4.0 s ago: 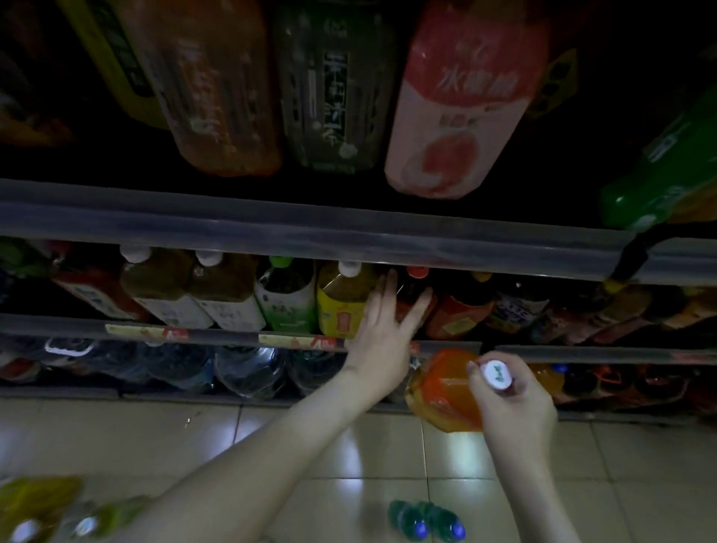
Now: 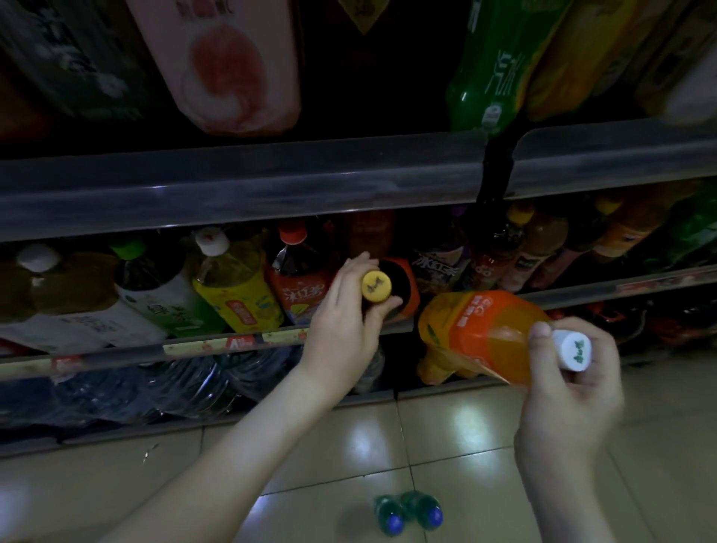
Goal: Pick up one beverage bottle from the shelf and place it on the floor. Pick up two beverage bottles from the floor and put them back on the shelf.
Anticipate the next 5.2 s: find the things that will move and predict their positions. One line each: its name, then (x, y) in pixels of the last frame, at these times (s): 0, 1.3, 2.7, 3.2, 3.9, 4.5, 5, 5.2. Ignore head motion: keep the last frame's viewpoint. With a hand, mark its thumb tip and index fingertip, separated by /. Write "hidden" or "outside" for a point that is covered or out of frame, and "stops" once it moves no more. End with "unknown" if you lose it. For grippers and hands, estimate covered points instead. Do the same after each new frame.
large orange juice bottle with white cap: (493, 336) (365, 264) stops
dark drink bottle with red label and yellow cap: (390, 289) (216, 335) outside outside (363, 20) stops
teal Fanta bottle with blue cap: (389, 515) (389, 515) (389, 515) (389, 515) (389, 515) (376, 517) (349, 506) (336, 513)
teal Fanta bottle with blue cap: (422, 508) (422, 508) (422, 508) (422, 508) (422, 508) (422, 508) (418, 509) (396, 529)
right hand: (568, 329)/(578, 332) (176, 433)/(220, 160) outside outside outside/(392, 514) (377, 536)/(384, 526) (425, 524)/(434, 510) (397, 537)/(412, 531)

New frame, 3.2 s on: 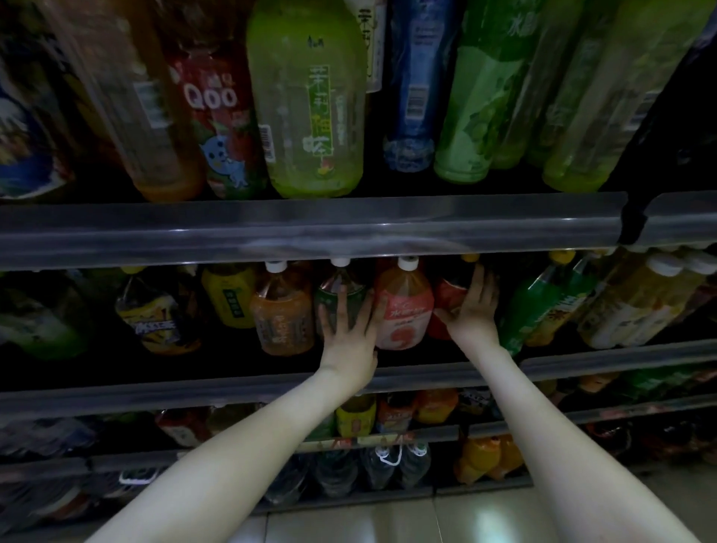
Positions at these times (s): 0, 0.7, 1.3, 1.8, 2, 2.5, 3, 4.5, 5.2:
teal Fanta bottle with blue cap: outside outside outside outside outside outside (403, 490) (618, 61) outside
teal Fanta bottle with blue cap: outside outside outside outside outside outside (473, 509) outside outside
left hand: (377, 345)/(379, 292) outside outside outside outside outside (450, 499)/(428, 438) outside outside
right hand: (437, 307)/(484, 264) outside outside outside outside outside (481, 463)/(494, 455) outside outside

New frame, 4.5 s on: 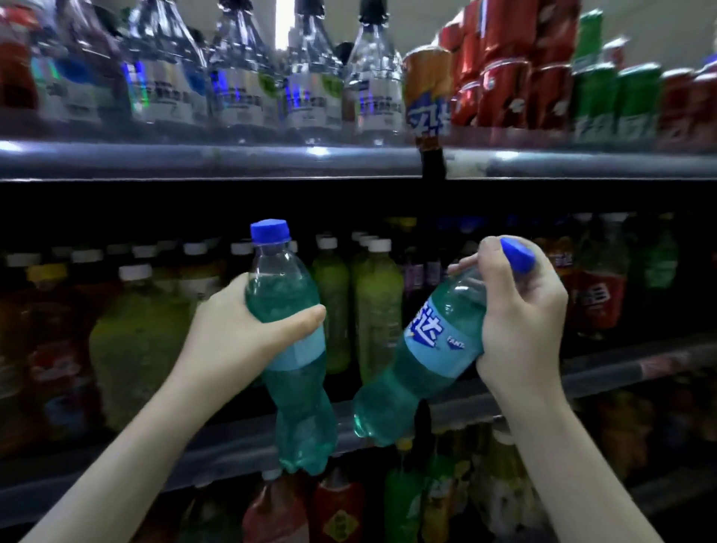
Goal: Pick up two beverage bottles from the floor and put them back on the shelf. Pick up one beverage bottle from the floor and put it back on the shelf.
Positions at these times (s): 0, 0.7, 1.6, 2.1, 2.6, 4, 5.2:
teal Fanta bottle with blue cap: (290, 347) (487, 300) (535, 289) (577, 276) (530, 285) hidden hidden
teal Fanta bottle with blue cap: (437, 341) (572, 277) (498, 291) (498, 291) (498, 291) hidden hidden
left hand: (323, 315)/(304, 293) (515, 271)/(488, 257) (584, 265)/(540, 246) (488, 304)/(461, 252) (482, 316)/(454, 270) unknown
right hand: (484, 239)/(476, 254) (587, 202)/(589, 212) (528, 344)/(525, 273) (544, 303)/(572, 274) (512, 317)/(539, 280) outside outside

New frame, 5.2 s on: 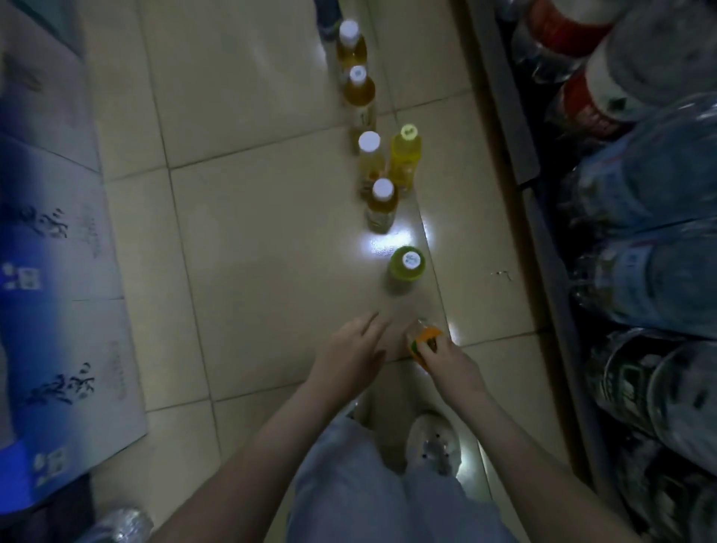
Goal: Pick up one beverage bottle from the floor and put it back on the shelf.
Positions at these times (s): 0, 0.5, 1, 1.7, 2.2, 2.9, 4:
tea bottle with orange label and white cap: (425, 339) (452, 516) hidden hidden hidden hidden hidden
left hand: (370, 383)/(381, 338) outside/(455, 392) unknown
right hand: (435, 386)/(426, 354) outside unknown

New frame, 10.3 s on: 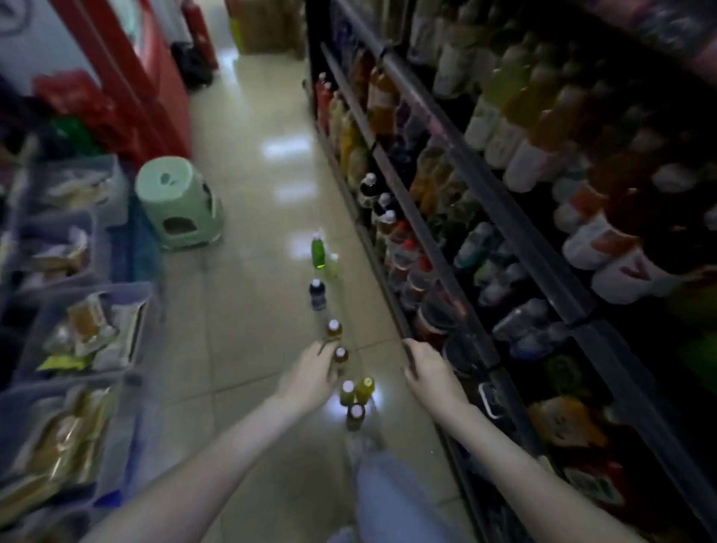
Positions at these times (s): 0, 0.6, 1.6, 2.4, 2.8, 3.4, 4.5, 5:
yellow vitamin C juice bottle with white label: (347, 393) (347, 393) (331, 349) (530, 424) outside hidden hidden hidden
left hand: (331, 366)/(336, 339) (312, 366)/(311, 352) (312, 355)/(313, 332) (570, 479)/(569, 463) outside unknown
right hand: (407, 364)/(407, 337) (357, 381)/(351, 368) (323, 320)/(320, 312) (568, 469)/(547, 431) outside unknown

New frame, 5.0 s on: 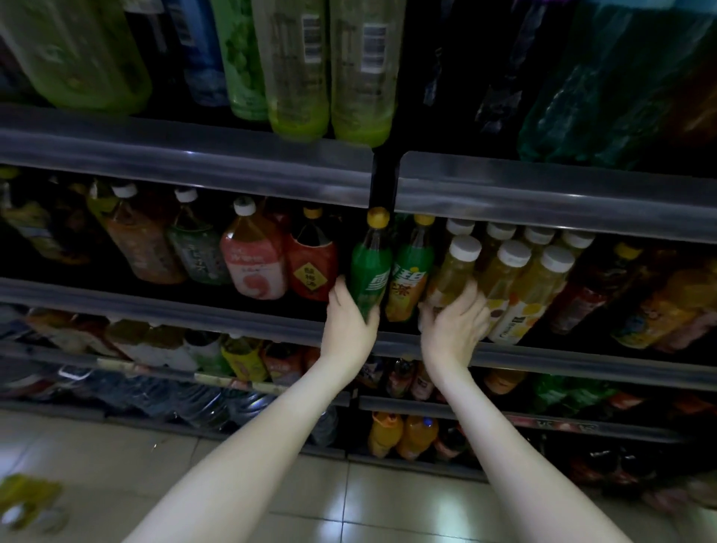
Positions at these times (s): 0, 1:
left hand: (375, 305)/(342, 274) outside
right hand: (420, 311)/(467, 286) outside

